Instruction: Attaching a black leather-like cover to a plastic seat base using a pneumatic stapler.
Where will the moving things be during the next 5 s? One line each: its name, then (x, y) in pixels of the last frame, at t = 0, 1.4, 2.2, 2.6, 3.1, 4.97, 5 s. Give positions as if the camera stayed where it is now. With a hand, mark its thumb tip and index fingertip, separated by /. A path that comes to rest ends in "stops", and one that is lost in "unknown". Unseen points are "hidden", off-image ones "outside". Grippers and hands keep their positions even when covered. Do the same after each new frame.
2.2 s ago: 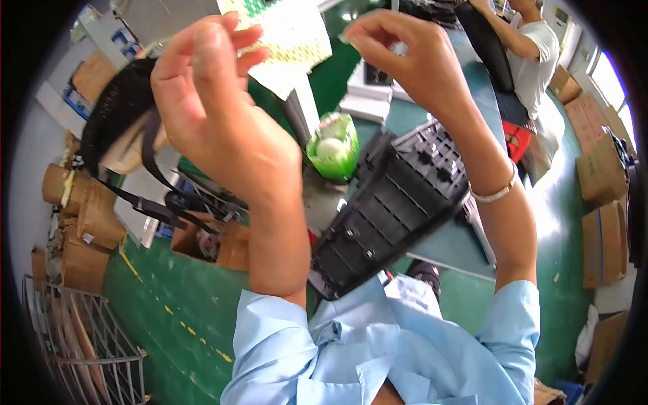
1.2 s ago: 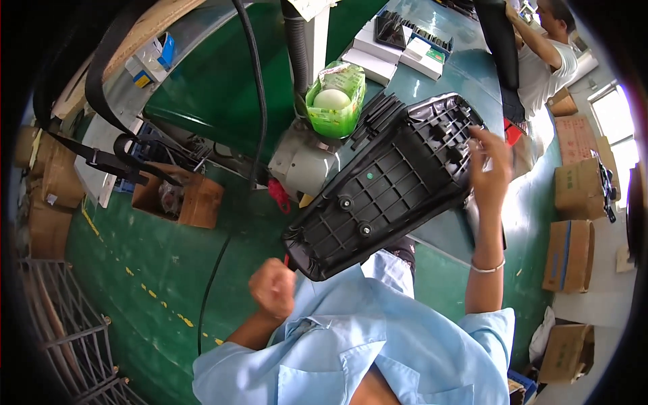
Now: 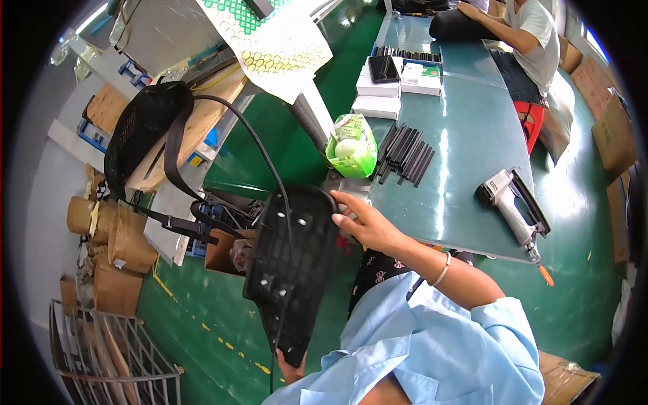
black seat with ribbed base and loose cover: (461, 26) (461, 26) (461, 26) (461, 26) (461, 26) (460, 66) (459, 65)
silver pneumatic stapler: (511, 206) (517, 206) (496, 180) stops
left hand: (275, 348)/(282, 340) (342, 231)/(328, 221) (384, 234)/(382, 221) unknown
right hand: (338, 218)/(337, 199) (502, 210)/(511, 202) (484, 191)/(495, 176) (484, 194)/(494, 178) (483, 194)/(494, 178) (464, 94)/(468, 80) (464, 94)/(467, 80)

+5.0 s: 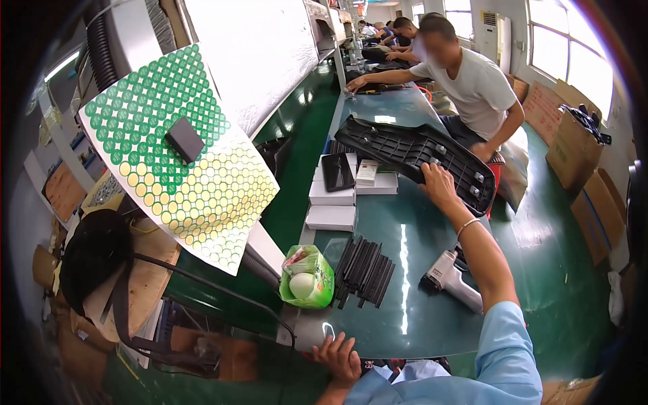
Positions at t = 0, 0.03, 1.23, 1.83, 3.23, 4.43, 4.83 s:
black seat with ribbed base and loose cover: (417, 157) (416, 156) (369, 380) outside outside outside outside
left hand: (354, 354)/(351, 340) (354, 354)/(351, 340) (255, 334)/(355, 289) outside outside outside outside
right hand: (422, 185)/(426, 169) (421, 184)/(424, 170) outside outside outside outside outside

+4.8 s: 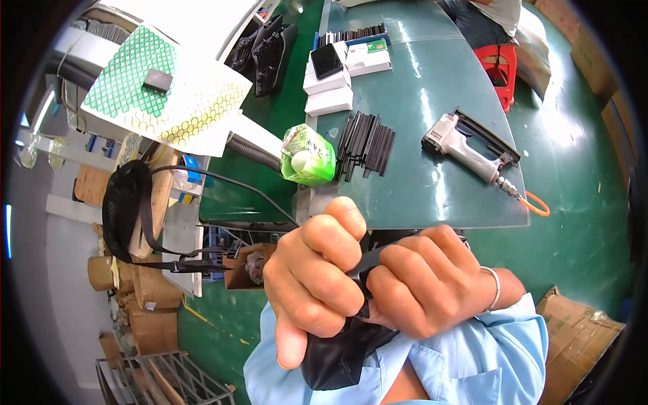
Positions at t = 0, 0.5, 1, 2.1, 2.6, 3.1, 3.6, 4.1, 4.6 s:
black seat with ribbed base and loose cover: (356, 319) (359, 327) (359, 322) (370, 321) (370, 327) (383, 322) (380, 318) stops
left hand: (284, 374)/(337, 319) (282, 375)/(338, 320) (282, 372)/(340, 320) (284, 364)/(347, 337) (275, 378)/(343, 336) (278, 377)/(348, 338) (275, 360)/(338, 328) (273, 366)/(338, 335) (291, 348)/(337, 328)
right hand: (380, 285)/(390, 276) (379, 292)/(390, 290) (379, 290)/(393, 288) (380, 317)/(399, 315) (397, 309)/(407, 308) (407, 311)/(416, 308) (397, 303)/(410, 297) (402, 305)/(416, 308) (388, 308)/(396, 307)

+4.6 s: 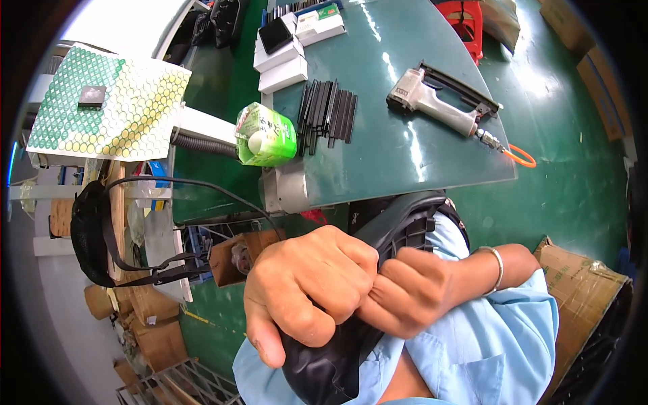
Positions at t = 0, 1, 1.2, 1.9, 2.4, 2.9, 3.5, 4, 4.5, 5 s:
black seat with ribbed base and loose cover: (359, 309) (333, 338) (328, 344) (326, 339) (326, 336) (321, 345) (323, 346) (325, 345) (323, 352) (323, 328)
left hand: (261, 367)/(316, 329) (287, 371)/(310, 340) (269, 378)/(309, 333) (262, 380)/(311, 331) (263, 382)/(308, 334) (309, 356)/(310, 317) (312, 356)/(314, 314) (279, 394)/(303, 341) outside/(280, 331) (179, 357)/(275, 321)
right hand: (374, 291)/(383, 290) (346, 330)/(362, 322) (331, 325)/(339, 311) (339, 298)/(331, 300) (335, 302)/(337, 299) (330, 304)/(323, 326) (346, 299)/(349, 312) (336, 293)/(348, 292) (343, 266)/(353, 258) (306, 279)/(328, 260)

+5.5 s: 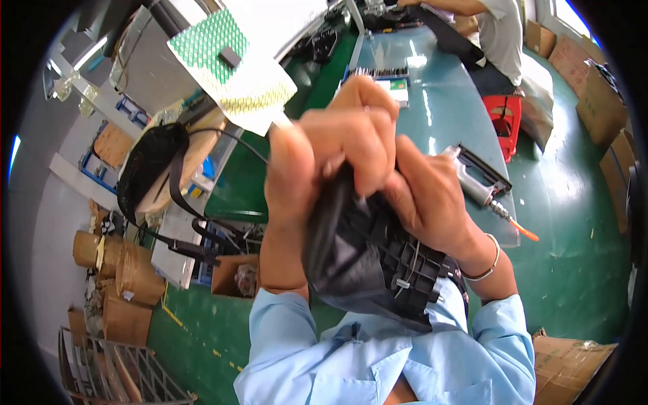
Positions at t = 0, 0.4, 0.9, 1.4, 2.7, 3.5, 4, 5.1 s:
black seat with ribbed base and loose cover: (370, 258) (417, 184) (401, 129) (433, 119) (489, 122) (475, 131) (468, 144) (467, 135)
left hand: (229, 133)/(354, 187) (379, 26)/(416, 53) (358, 54)/(376, 55) (391, 54)/(401, 53) (441, 50)/(441, 54) (459, 53)/(456, 55) (461, 71)/(453, 96) (469, 70)/(446, 98)
right hand: (365, 182)/(386, 163) (419, 72)/(425, 84) (398, 100)/(408, 69) (457, 113)/(455, 92) (499, 130)/(499, 116) (464, 128)/(474, 108) (438, 138)/(447, 122) (468, 114)/(458, 136)

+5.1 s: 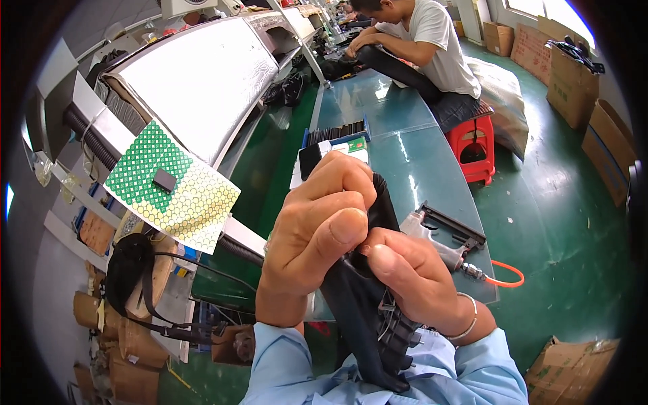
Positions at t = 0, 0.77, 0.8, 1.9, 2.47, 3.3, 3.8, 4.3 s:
black seat with ribbed base and loose cover: (370, 289) (368, 295) (369, 296) (366, 301) (372, 291) (371, 306) (388, 400) (485, 313)
left hand: (358, 221)/(351, 235) (377, 235)/(367, 245) (383, 227)/(371, 240) (370, 246)/(358, 246) (367, 332)/(356, 260) (402, 242)/(373, 238) outside/(326, 397) (298, 312)/(350, 293)
right hand: (375, 255)/(370, 274) (360, 231)/(356, 254) (362, 229)/(357, 253) (353, 277)/(352, 267) (360, 261)/(364, 255) (333, 315)/(364, 305) (476, 402)/(406, 280) (621, 207)/(590, 176)

